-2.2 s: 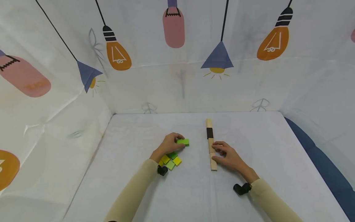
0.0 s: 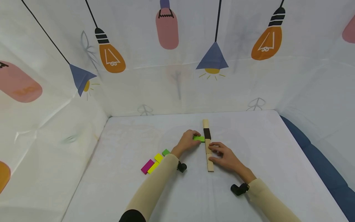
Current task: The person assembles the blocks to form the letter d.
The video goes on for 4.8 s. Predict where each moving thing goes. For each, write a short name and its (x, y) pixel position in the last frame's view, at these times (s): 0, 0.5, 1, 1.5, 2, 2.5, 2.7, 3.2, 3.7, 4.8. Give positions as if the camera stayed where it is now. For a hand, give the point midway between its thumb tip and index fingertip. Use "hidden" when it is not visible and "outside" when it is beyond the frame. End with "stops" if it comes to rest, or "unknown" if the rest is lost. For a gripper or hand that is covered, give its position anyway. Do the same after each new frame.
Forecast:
darker green rectangular block: (166, 152) (166, 152) (166, 152) (166, 152) (168, 155) (169, 151) (169, 151) (170, 151) (170, 149) (182, 141)
left hand: (202, 140) (201, 139) (191, 143) (176, 151) (172, 153) (170, 151) (169, 152) (169, 151) (168, 150) (181, 143)

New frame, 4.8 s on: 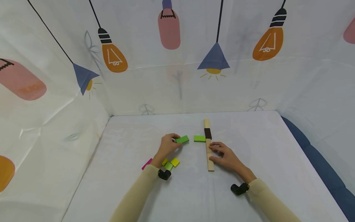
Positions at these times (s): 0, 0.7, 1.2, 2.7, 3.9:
left hand: (182, 142) (185, 143) (187, 143) (187, 143) (169, 153)

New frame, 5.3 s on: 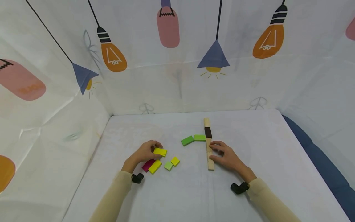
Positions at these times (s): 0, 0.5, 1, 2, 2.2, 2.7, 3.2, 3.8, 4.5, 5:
yellow rectangular block: (160, 152) (161, 151) (167, 148) (177, 149) (176, 149) (176, 149) (178, 150) stops
left hand: (161, 154) (161, 154) (168, 150) (177, 149) (176, 150) (176, 151) (177, 152) (178, 152) (176, 158) (185, 169)

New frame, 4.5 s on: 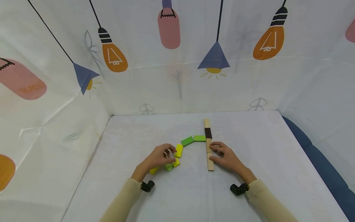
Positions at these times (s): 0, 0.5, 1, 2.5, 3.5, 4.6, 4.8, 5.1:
yellow rectangular block: (153, 171) (153, 171) (153, 171) (153, 171) (153, 171) (154, 159) (154, 157) (158, 157)
small yellow square block: (176, 163) hidden hidden (160, 153) (159, 145) stops
left hand: (177, 158) (185, 170) (175, 166) (169, 168) (152, 158) (154, 162) (154, 160) (158, 159)

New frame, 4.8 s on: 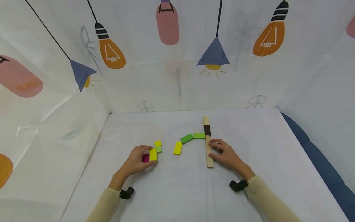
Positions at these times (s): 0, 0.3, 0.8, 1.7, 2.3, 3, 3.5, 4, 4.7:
yellow rectangular block: (153, 155) (157, 155) (164, 157) (175, 162) (176, 163) stops
left hand: (154, 157) (157, 157) (165, 161) (177, 165) (175, 164) (175, 162) (176, 161) (171, 160) (145, 156)

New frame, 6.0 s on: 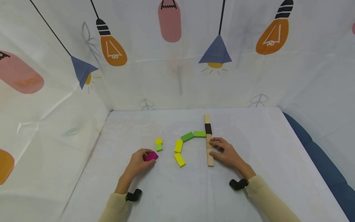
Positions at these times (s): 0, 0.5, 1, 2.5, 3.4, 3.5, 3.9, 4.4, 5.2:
magenta rectangular block: (151, 157) (159, 160) (169, 164) (191, 168) stops
left hand: (153, 159) (162, 163) (172, 166) (195, 173) (196, 172) (196, 171) (187, 160) (170, 148) (160, 141)

